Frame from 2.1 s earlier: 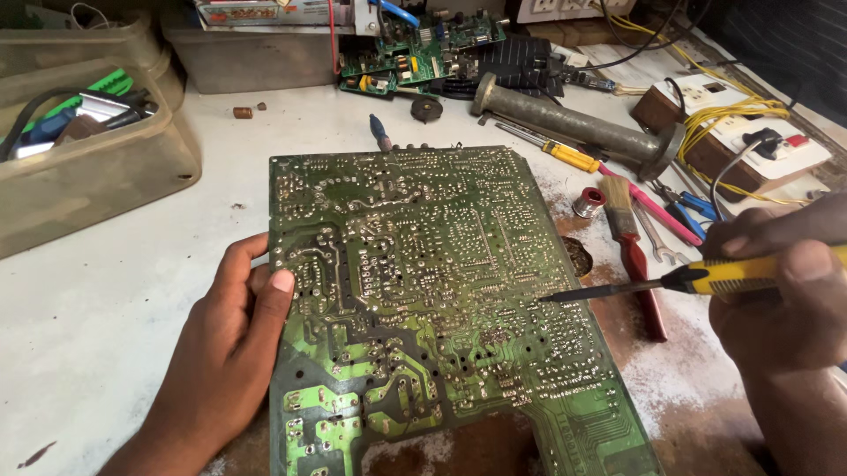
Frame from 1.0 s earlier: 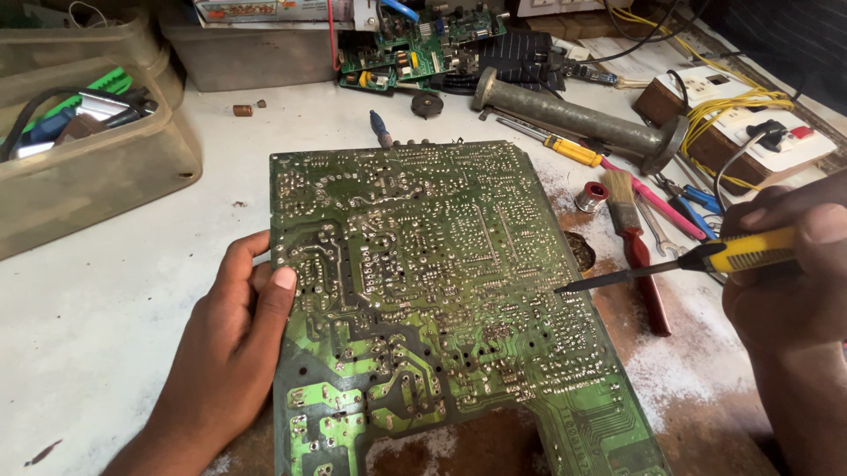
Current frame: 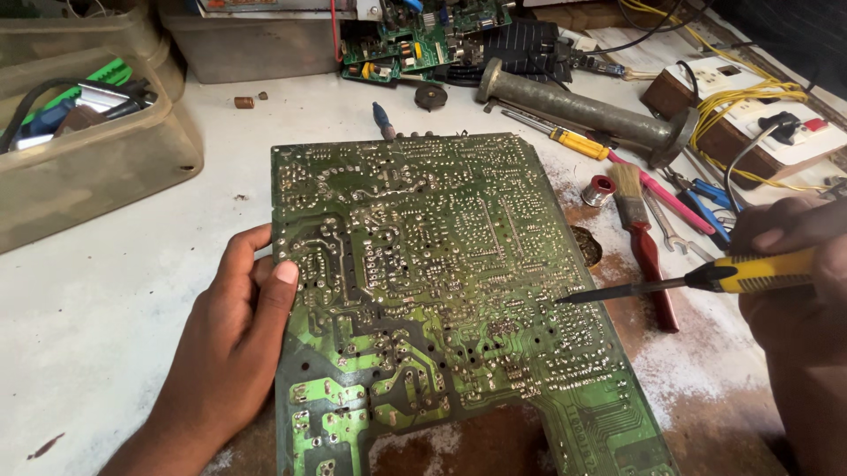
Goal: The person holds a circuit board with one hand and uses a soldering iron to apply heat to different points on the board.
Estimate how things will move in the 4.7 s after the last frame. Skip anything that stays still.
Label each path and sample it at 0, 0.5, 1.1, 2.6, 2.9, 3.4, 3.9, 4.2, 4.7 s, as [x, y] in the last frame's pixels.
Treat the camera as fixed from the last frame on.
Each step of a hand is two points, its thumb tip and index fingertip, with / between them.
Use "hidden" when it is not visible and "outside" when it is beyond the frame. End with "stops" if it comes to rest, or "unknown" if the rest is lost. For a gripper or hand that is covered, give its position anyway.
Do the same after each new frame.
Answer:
right hand: [835, 251]/[785, 247] [834, 248]/[775, 247] [829, 250]/[779, 248] [833, 249]/[784, 248] [831, 277]/[781, 264] [789, 262]/[789, 256] [747, 260]/[806, 254] [740, 269]/[808, 264] [741, 263]/[803, 265]

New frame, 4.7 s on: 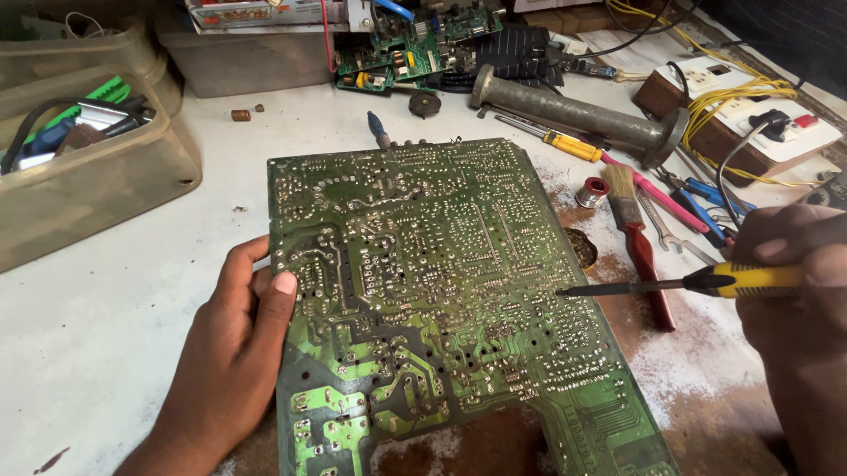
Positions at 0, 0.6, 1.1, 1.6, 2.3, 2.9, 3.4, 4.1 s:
yellow-handled soldering iron: [720, 280] [719, 293] [713, 297] [711, 270] [656, 183] [706, 275] [717, 265] [713, 256]
right hand: [733, 260]/[792, 261] [734, 285]/[791, 288] [762, 273]/[782, 293] [804, 238]/[765, 241] [668, 120]/[667, 157] [782, 235]/[769, 256] [817, 232]/[792, 238] [814, 219]/[781, 228]

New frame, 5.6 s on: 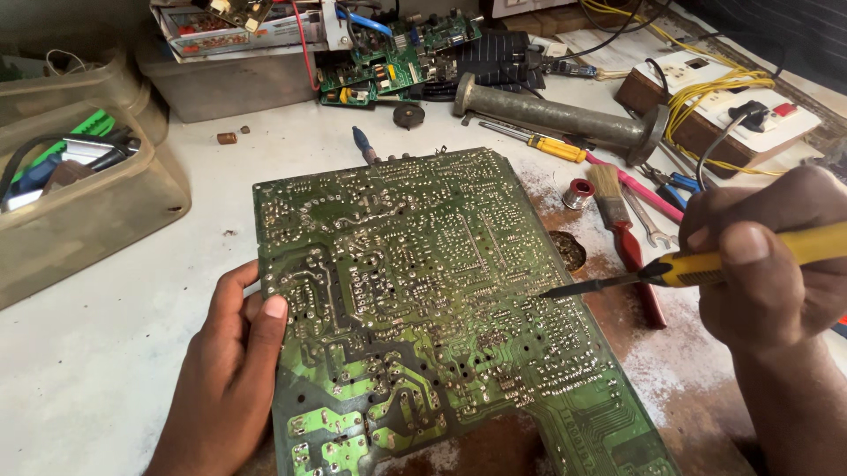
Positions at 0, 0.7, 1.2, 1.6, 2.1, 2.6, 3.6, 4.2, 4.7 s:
yellow-handled soldering iron: [674, 271] [669, 298] [676, 260] [673, 268] [673, 270] [676, 270] [677, 267] [732, 208] [657, 192]
right hand: [755, 226]/[737, 241] [736, 303]/[722, 316] [762, 207]/[732, 213] [740, 243]/[725, 231] [757, 241]/[729, 236] [759, 249]/[735, 235] [757, 228]/[731, 219] [788, 162]/[755, 184] [690, 136]/[690, 165]

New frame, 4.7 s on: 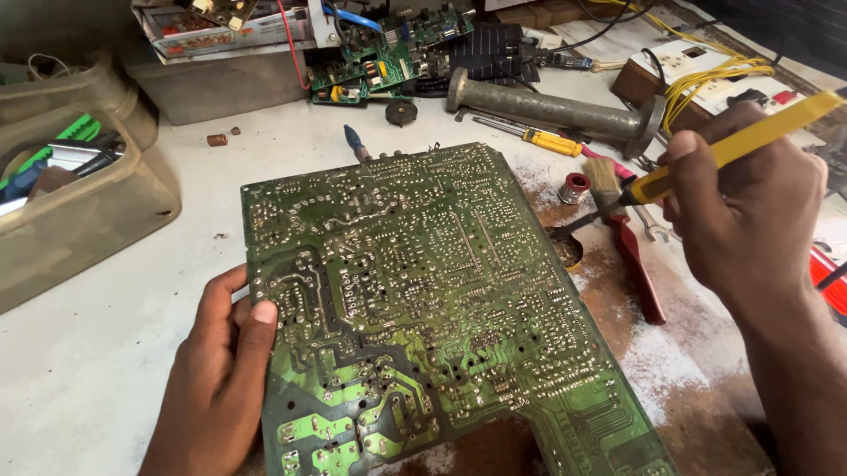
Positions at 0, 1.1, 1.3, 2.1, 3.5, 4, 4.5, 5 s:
yellow-handled soldering iron: [651, 186] [690, 219] [688, 219] [661, 198] [676, 215] stops
right hand: [684, 128]/[686, 157] [770, 156]/[744, 178] [764, 158]/[749, 179] [697, 140]/[693, 176] [732, 145]/[728, 168] [729, 148]/[720, 175] [739, 160]/[730, 183] [730, 154]/[734, 185]

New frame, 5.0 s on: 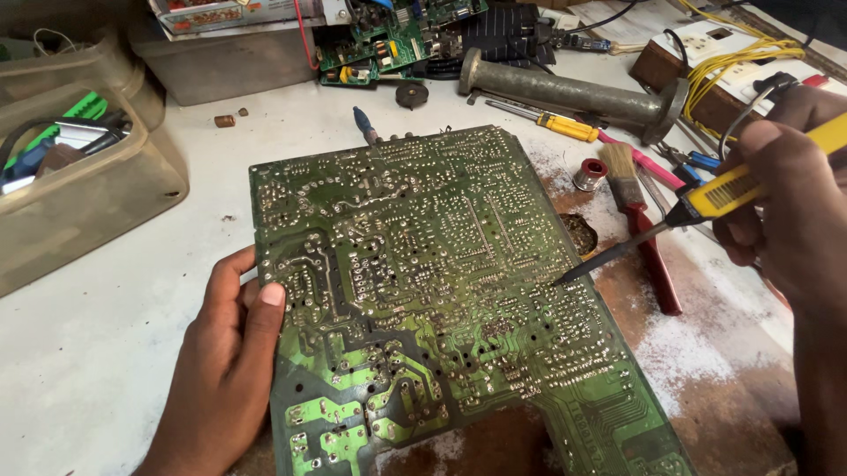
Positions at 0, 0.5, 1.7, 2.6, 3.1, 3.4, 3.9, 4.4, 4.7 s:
large green circuit board: [427, 290] [429, 290] [428, 291] [419, 296] [417, 293] [416, 301] [438, 306] [399, 295] [409, 296]
yellow-handled soldering iron: [699, 205] [701, 202] [713, 227] [721, 221] [759, 321] [763, 349] [807, 380] [753, 346] [761, 353]
left hand: [274, 295]/[276, 261] [278, 291]/[277, 263] [274, 293]/[276, 258] [279, 303]/[272, 274] [265, 283]/[278, 249] [267, 287]/[281, 255] [286, 282]/[294, 259] [242, 289]/[249, 263] [260, 287]/[268, 258]
right hand: [764, 134]/[766, 168] [761, 120]/[764, 163] [778, 149]/[739, 177] [811, 181]/[763, 230] outside/[801, 313] outside/[809, 321] outside/[825, 345] outside/[804, 342] outside/[810, 344]

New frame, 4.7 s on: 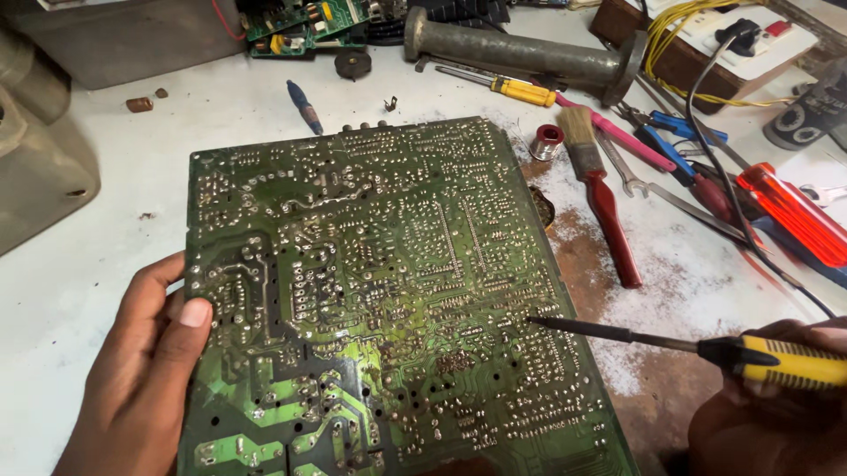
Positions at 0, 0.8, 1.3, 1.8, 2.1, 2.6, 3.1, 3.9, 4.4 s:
yellow-handled soldering iron: [745, 357] [727, 335] [729, 335] [738, 339] [729, 336] [724, 331] [726, 330] [741, 344] [730, 338]
right hand: outside/[795, 348] [827, 334]/[782, 346] [800, 356]/[768, 356] [808, 364]/[767, 345] [813, 364]/[772, 345] [801, 355]/[766, 340] [791, 352]/[766, 343] [792, 352]/[762, 355] [791, 345]/[759, 356]

